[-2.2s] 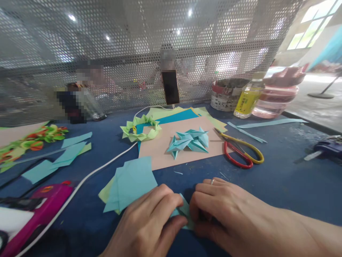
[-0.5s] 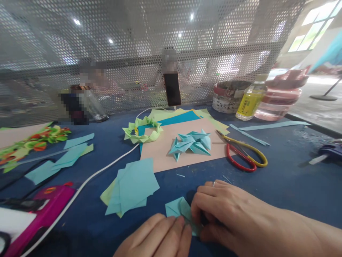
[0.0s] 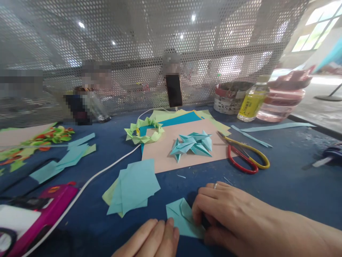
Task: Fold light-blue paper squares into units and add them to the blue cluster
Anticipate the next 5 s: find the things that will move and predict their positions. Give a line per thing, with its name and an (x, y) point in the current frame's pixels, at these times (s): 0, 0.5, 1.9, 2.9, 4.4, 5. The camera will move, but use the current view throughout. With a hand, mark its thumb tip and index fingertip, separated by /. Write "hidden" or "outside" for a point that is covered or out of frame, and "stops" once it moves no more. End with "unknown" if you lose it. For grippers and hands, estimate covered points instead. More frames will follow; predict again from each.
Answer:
light-blue folded paper unit: (183, 218) (190, 219) (184, 227) (179, 244) (182, 221) (183, 219)
right hand: (212, 230)/(203, 233) (214, 229)/(203, 232) (212, 218)/(196, 224) (190, 240)/(194, 244) (192, 236)/(188, 231) (201, 221)/(193, 239)

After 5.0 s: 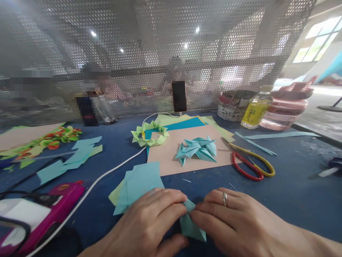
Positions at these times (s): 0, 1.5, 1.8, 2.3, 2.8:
light-blue folded paper unit: (190, 222) (194, 217) stops
right hand: (208, 224)/(200, 243) (212, 224)/(216, 245) (212, 229)/(216, 243) (212, 221)/(210, 232) (212, 223)/(211, 230)

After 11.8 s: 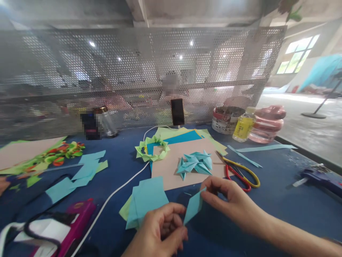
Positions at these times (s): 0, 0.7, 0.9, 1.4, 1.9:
light-blue folded paper unit: (193, 206) (201, 159) hidden hidden hidden
light-blue paper square: (150, 196) (150, 196) (154, 195) (155, 192) (176, 204)
left hand: (188, 227)/(189, 217) (151, 184)/(154, 181) (153, 196)/(150, 183) (159, 194)/(155, 192) (184, 196)/(186, 188)
right hand: (202, 189)/(203, 196) (210, 168)/(202, 168) (209, 173)/(202, 174) (206, 188)/(195, 188) (201, 213)/(194, 179)

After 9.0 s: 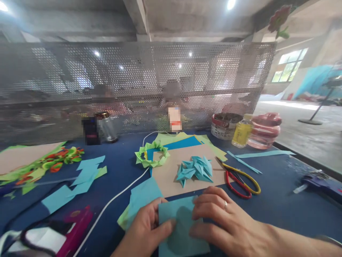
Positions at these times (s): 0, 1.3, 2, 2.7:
light-blue paper square: (182, 226) (187, 231) (189, 229) (188, 234)
left hand: (179, 218)/(173, 219) (184, 222)/(178, 223) (183, 219)/(177, 224) (179, 233)/(175, 217)
right hand: outside/(188, 235) (214, 235)/(213, 253) (214, 233)/(214, 253) (211, 229)/(213, 247)

